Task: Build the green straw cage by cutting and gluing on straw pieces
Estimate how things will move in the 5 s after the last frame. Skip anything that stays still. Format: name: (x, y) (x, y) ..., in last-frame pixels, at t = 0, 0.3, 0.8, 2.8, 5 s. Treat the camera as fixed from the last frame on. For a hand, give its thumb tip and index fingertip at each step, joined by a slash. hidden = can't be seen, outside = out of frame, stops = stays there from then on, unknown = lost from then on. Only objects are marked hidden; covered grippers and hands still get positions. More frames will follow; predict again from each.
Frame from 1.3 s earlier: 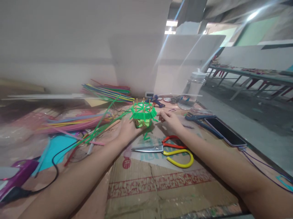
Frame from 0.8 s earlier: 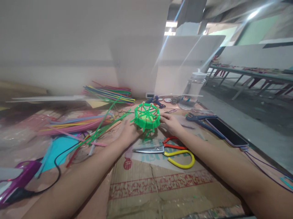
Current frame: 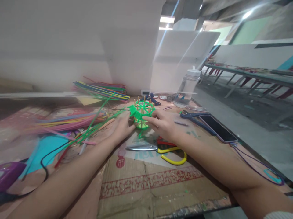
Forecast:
blue hot glue gun: (151, 98) (151, 98) (151, 98) (165, 94) (168, 121)
right hand: (148, 121)/(143, 119) (149, 122)/(143, 117) (146, 121)/(144, 115) (159, 98)/(160, 98) (160, 124)/(165, 126)

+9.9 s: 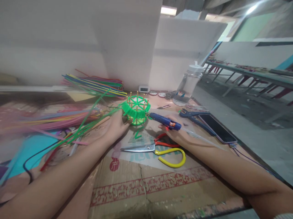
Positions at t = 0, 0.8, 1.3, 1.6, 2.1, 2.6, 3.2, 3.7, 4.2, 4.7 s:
blue hot glue gun: (166, 122) (155, 95) (150, 95) (154, 104) (151, 98) (150, 94) stops
short green straw piece: hidden (150, 118) (150, 118) (150, 118) (150, 118) (150, 118) (150, 118) (149, 116) (147, 113) (145, 112)
right hand: (158, 125)/(161, 123) (153, 100)/(154, 99) (148, 101)/(151, 99) (154, 106)/(154, 104) unknown

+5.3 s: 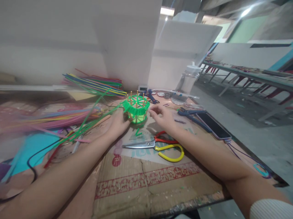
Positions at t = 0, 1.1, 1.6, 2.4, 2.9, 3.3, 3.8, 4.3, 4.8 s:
blue hot glue gun: (149, 94) (149, 94) (149, 94) (149, 94) (149, 94) (149, 94) (152, 88) (162, 106) (161, 112)
right hand: (148, 111)/(148, 113) (145, 114)/(147, 119) (145, 112)/(147, 119) (147, 112)/(149, 116) (152, 111)/(156, 113) (154, 99)/(156, 93) (154, 96)/(156, 93) (160, 114)/(159, 115) (158, 120)/(161, 121)

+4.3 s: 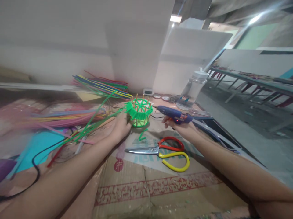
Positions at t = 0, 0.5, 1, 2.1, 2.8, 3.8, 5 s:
blue hot glue gun: (172, 113) (169, 119) (168, 120) stops
right hand: (166, 119)/(165, 121) (163, 125)/(166, 127) (162, 125)/(166, 126) stops

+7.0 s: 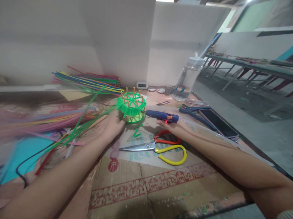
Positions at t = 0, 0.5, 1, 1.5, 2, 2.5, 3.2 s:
blue hot glue gun: (161, 116) (158, 90) (151, 93) stops
left hand: (128, 116)/(126, 116) (127, 115)/(129, 115) (127, 116)/(129, 113) (128, 115)/(129, 113) (118, 114)/(119, 107) (131, 108)/(131, 109) (133, 108)/(132, 111)
right hand: (155, 121)/(160, 121) (155, 96)/(156, 96) (150, 99)/(154, 97) (147, 124)/(143, 123) (147, 117)/(148, 119) (138, 110)/(142, 114) (135, 111)/(140, 117)

